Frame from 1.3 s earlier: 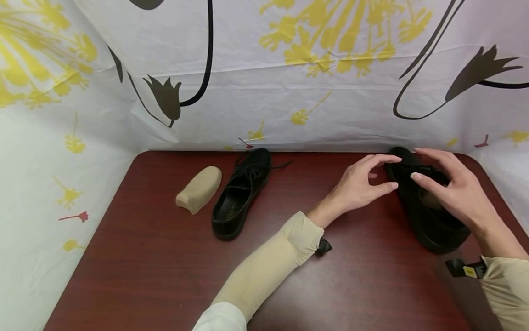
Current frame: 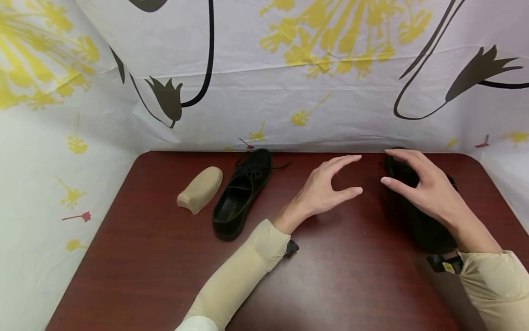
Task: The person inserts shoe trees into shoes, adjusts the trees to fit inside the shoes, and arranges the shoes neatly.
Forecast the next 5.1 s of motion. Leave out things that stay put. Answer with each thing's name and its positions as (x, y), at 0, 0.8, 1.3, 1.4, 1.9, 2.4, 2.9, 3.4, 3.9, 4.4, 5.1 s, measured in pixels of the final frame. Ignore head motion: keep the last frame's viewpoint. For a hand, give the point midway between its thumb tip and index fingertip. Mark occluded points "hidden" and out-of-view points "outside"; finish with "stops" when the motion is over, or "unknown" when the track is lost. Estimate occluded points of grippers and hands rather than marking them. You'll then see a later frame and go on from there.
left hand: (367, 174) (353, 184) (340, 194) (337, 196) (326, 196) (313, 192) (299, 186) (282, 181) (267, 180) (262, 181) (248, 184)
right hand: (389, 166) (378, 167) (368, 168) (366, 169) (357, 171) (339, 178) (330, 179) (324, 180) (310, 178) (309, 178) (297, 180)

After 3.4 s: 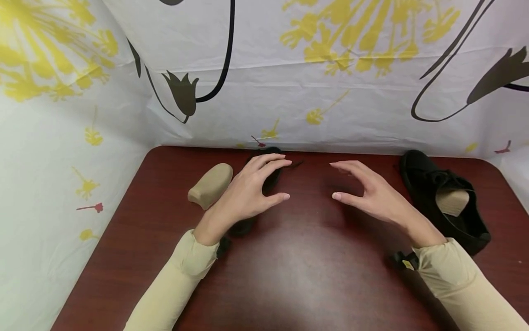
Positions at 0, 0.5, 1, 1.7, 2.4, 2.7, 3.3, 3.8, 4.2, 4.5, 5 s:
left hand: (295, 180) (280, 178) (274, 179) (260, 182) (248, 180) (242, 179) (229, 181) (221, 185) (216, 189) (215, 190) (214, 193)
right hand: (337, 181) (323, 178) (322, 178) (309, 180) (297, 178) (295, 177) (283, 179) (279, 180) (274, 180) stops

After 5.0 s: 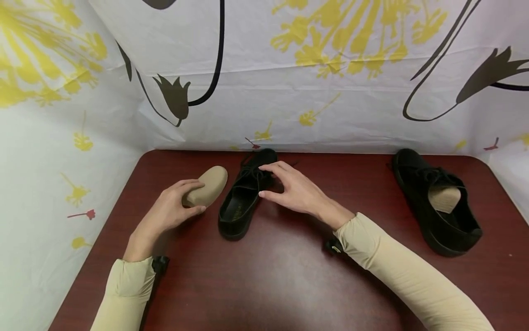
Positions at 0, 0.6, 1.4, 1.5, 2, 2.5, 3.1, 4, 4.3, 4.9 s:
beige foam shoe tree: (207, 188) (208, 190) (208, 188) (208, 188) (209, 183) (211, 182) (211, 183) (215, 184) stops

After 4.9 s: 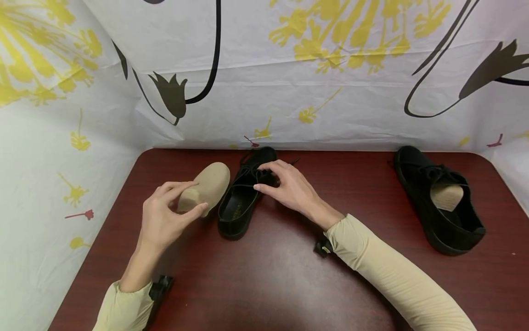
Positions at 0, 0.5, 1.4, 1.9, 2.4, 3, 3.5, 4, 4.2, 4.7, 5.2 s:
beige foam shoe tree: (205, 189) (204, 196) (204, 201) (209, 201) (211, 207) (213, 214) (217, 215) (221, 215) (224, 213) (227, 212) (230, 210)
left hand: (206, 194) (204, 201) (205, 209) (208, 211) (210, 216) (211, 221) (217, 224) (221, 220) (224, 219) (227, 217) (228, 212)

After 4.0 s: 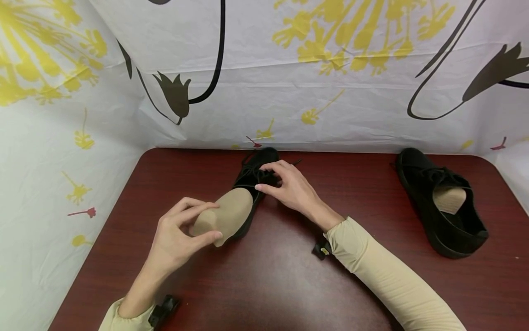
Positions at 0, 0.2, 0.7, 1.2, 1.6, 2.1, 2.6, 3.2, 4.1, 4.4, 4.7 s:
beige foam shoe tree: (223, 215) (226, 213) (229, 212) (232, 211) (233, 209) (233, 208) (234, 207) (234, 203) (236, 201) stops
left hand: (223, 221) (227, 220) (229, 217) (231, 212) (232, 212) (232, 207) (233, 204) (234, 196) (238, 194) stops

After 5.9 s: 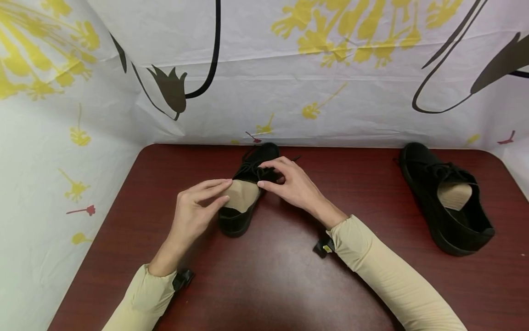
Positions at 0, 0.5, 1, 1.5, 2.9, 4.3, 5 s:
left hand: (234, 190) (235, 189) (236, 187) (236, 187) (239, 184) (241, 179) (242, 178)

